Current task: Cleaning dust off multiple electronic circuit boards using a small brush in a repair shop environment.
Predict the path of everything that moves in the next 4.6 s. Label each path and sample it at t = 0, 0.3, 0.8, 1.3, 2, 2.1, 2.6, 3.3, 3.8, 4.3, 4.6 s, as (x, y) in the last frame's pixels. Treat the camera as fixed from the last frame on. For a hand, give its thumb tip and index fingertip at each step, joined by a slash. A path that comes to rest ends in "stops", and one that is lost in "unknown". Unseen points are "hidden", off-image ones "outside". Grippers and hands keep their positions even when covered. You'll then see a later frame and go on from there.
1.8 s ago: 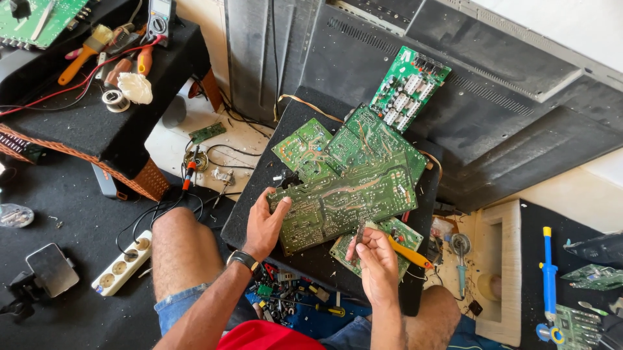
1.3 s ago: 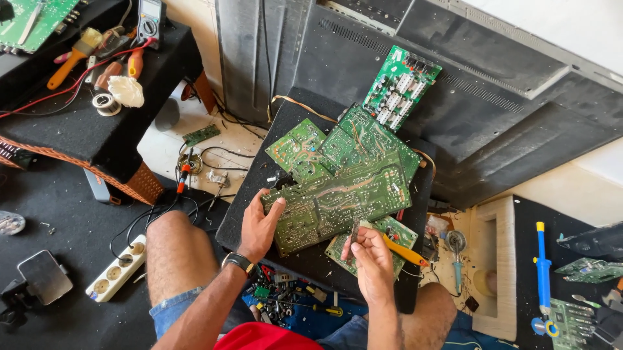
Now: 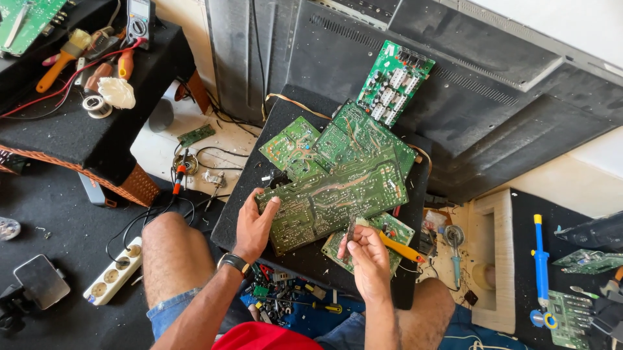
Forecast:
long olive-green circuit board: (333, 200) (333, 200) (333, 200) (334, 200) (334, 201) (334, 201) (354, 205) (349, 219) (351, 230) stops
small metal scraper blade: (350, 229) (351, 230) (351, 230) (351, 231) (351, 231) (351, 231) (414, 261) (377, 239) (354, 221) (344, 215) (340, 219)
left hand: (276, 199)/(265, 191) (276, 199)/(263, 190) (276, 200)/(264, 191) (276, 199)/(265, 191) (274, 198)/(267, 191) (273, 195)/(274, 194) (277, 175)/(287, 180) (327, 150)/(323, 135) (304, 215)/(289, 185) (310, 220)/(298, 189) (310, 220)/(298, 189)
right hand: (349, 247)/(351, 230) (349, 247)/(350, 230) (349, 248)/(351, 230) (349, 248)/(351, 231) (349, 248)/(351, 231) (350, 247)/(351, 231) (410, 277)/(410, 259) (377, 254)/(377, 241) (361, 241)/(357, 230) (351, 219)/(348, 216) (347, 221)/(345, 223)

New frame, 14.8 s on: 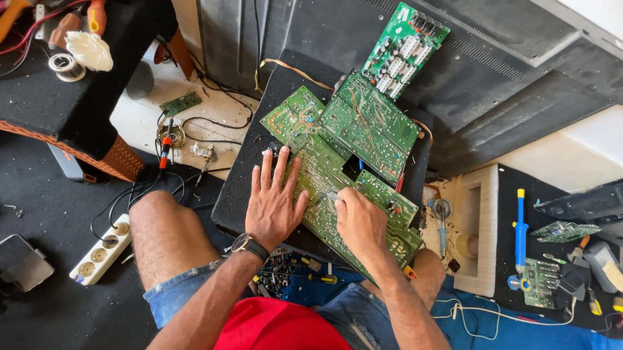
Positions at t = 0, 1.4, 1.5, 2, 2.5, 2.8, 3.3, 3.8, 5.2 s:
right hand: (341, 202)/(340, 203) (343, 199)/(340, 202) (340, 202)/(338, 203) (347, 198)/(345, 199) (341, 202)/(341, 200) (348, 191)/(345, 192) (346, 196)/(342, 195) (349, 192)/(345, 189) (349, 193)/(344, 188)

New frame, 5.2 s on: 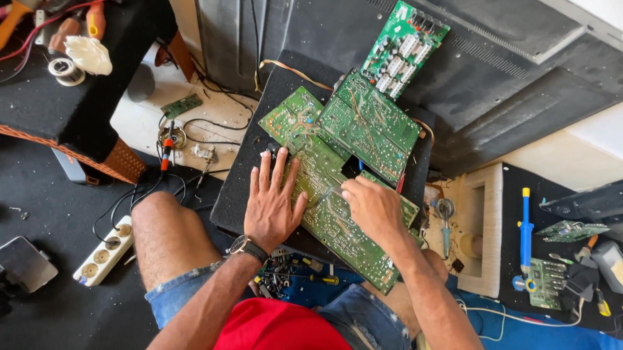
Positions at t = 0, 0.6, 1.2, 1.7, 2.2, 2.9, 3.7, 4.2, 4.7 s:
right hand: (348, 195)/(343, 190) (346, 193)/(342, 195) (346, 195)/(341, 195) (348, 192)/(343, 191) (348, 191)/(344, 191) (346, 201)/(342, 201) (339, 205)/(339, 204) stops

